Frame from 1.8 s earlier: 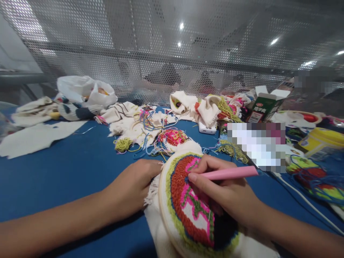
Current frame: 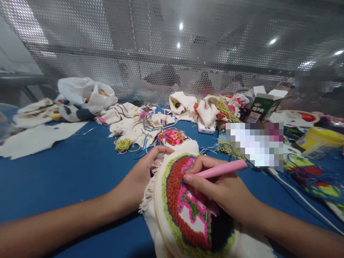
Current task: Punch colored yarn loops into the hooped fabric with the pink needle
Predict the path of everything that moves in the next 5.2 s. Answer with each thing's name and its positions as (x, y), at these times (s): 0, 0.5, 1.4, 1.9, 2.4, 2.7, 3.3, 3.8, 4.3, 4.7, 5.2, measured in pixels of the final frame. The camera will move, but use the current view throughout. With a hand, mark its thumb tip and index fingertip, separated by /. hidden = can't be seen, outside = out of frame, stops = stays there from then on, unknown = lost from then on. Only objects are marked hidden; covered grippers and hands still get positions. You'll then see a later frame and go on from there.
pink punch needle: (216, 171) (216, 171) (219, 172) (221, 171) (224, 170) (228, 170) (234, 171) (238, 172) (239, 172) (247, 172) (248, 173)
left hand: (180, 182)/(173, 154) (182, 192)/(177, 154) (180, 187)/(177, 154) (181, 187)/(178, 154) (180, 184)/(178, 154) (180, 186)/(178, 153) (181, 181)/(179, 152) stops
right hand: (183, 174)/(193, 183) (184, 176)/(193, 183) (186, 176)/(194, 183) (187, 174)/(200, 182) (192, 169)/(203, 179) (194, 170)/(206, 180) (199, 169)/(210, 183) (201, 167)/(210, 182) (202, 166)/(213, 180) (208, 165)/(219, 183) (210, 167)/(221, 185)

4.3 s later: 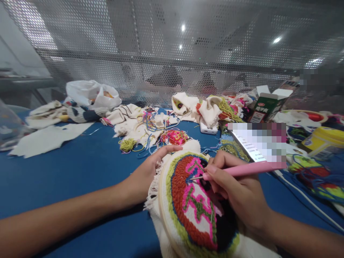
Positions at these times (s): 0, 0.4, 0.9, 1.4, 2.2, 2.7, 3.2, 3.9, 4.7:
pink punch needle: (241, 171) (248, 171) (250, 172) (251, 171) (237, 173) (224, 178) (223, 178) (220, 173) (220, 172)
left hand: (185, 177)/(182, 151) (185, 179)/(182, 152) (185, 179)/(182, 152) (184, 180)/(182, 151) (184, 177)/(182, 152) (185, 194)/(185, 152) (182, 188)/(185, 152) stops
right hand: (204, 165)/(215, 179) (210, 164)/(221, 182) (212, 166)/(223, 183) (211, 164)/(220, 182) (196, 172)/(207, 186) (189, 180)/(198, 187) (188, 179)/(198, 186) stops

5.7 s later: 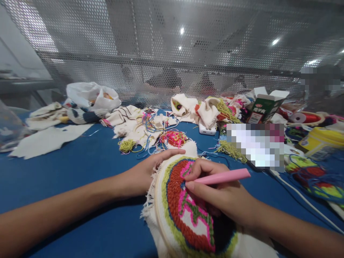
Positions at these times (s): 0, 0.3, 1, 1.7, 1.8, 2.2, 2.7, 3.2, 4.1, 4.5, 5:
pink punch needle: (218, 178) (219, 177) (216, 175) (218, 175) (216, 173) (214, 175) (220, 177) (221, 174) (237, 175) (238, 175) (242, 176)
right hand: (186, 183)/(192, 186) (186, 181)/(192, 184) (185, 181)/(193, 185) (185, 181)/(193, 183) (184, 179)/(194, 183) (181, 181)/(195, 187) (184, 183)/(192, 181) (187, 180)/(197, 181) (200, 174)/(212, 182) (201, 173)/(214, 184) (204, 175)/(215, 184)

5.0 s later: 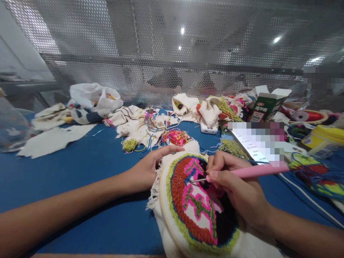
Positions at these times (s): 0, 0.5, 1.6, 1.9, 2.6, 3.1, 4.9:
pink punch needle: (245, 173) (244, 172) (220, 197) (226, 173) (227, 173) (221, 171) hidden
embroidery hoop with fabric: (201, 204) (200, 205) (194, 202) (193, 197) (191, 196) (189, 195) (189, 191)
left hand: (183, 180)/(184, 153) (183, 181)/(184, 153) (170, 176)/(184, 151) (173, 179)/(179, 151) (172, 187)/(178, 153) (173, 182)/(180, 152) (170, 181)/(177, 151)
right hand: (207, 173)/(218, 181) (207, 172)/(218, 180) (184, 191)/(195, 197) (190, 176)/(205, 188) (193, 175)/(205, 189) (190, 176)/(204, 187) unknown

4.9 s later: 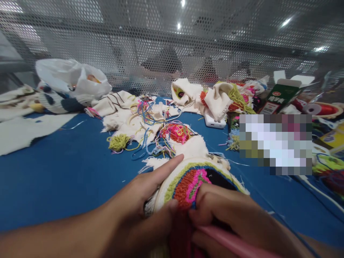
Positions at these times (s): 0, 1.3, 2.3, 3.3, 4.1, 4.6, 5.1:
pink punch needle: hidden (222, 167) (235, 132) (227, 162) (211, 192) (216, 186) (220, 186)
embroidery hoop with fabric: (203, 221) (207, 194) hidden (203, 175) (212, 206) stops
blue yarn strand: hidden hidden hidden hidden (231, 177) (216, 138) (175, 145)
left hand: (175, 200)/(184, 156) (191, 155)/(192, 151) unknown

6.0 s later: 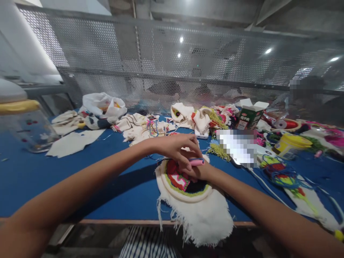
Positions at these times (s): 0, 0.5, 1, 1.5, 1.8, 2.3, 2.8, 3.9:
pink punch needle: (193, 163) (192, 166) (192, 165) (191, 165) (191, 165) (193, 166) (194, 165) (195, 156)
blue yarn strand: (198, 159) (196, 161) (192, 156) (177, 144) (161, 131) (151, 137) (160, 145) (170, 154)
left hand: (192, 166)/(203, 161) (185, 163)/(203, 157) (178, 152)/(184, 152) (156, 117)/(161, 118) (123, 77)/(125, 78) (108, 79)/(107, 81) (155, 113)/(158, 108) (165, 139)/(167, 138)
right hand: (180, 167)/(183, 168) (181, 170)/(178, 165) (181, 168)/(177, 164) (181, 169)/(175, 163) (180, 169)/(175, 164) (181, 170)/(173, 163) (181, 169)/(172, 163) (182, 162)/(184, 161)

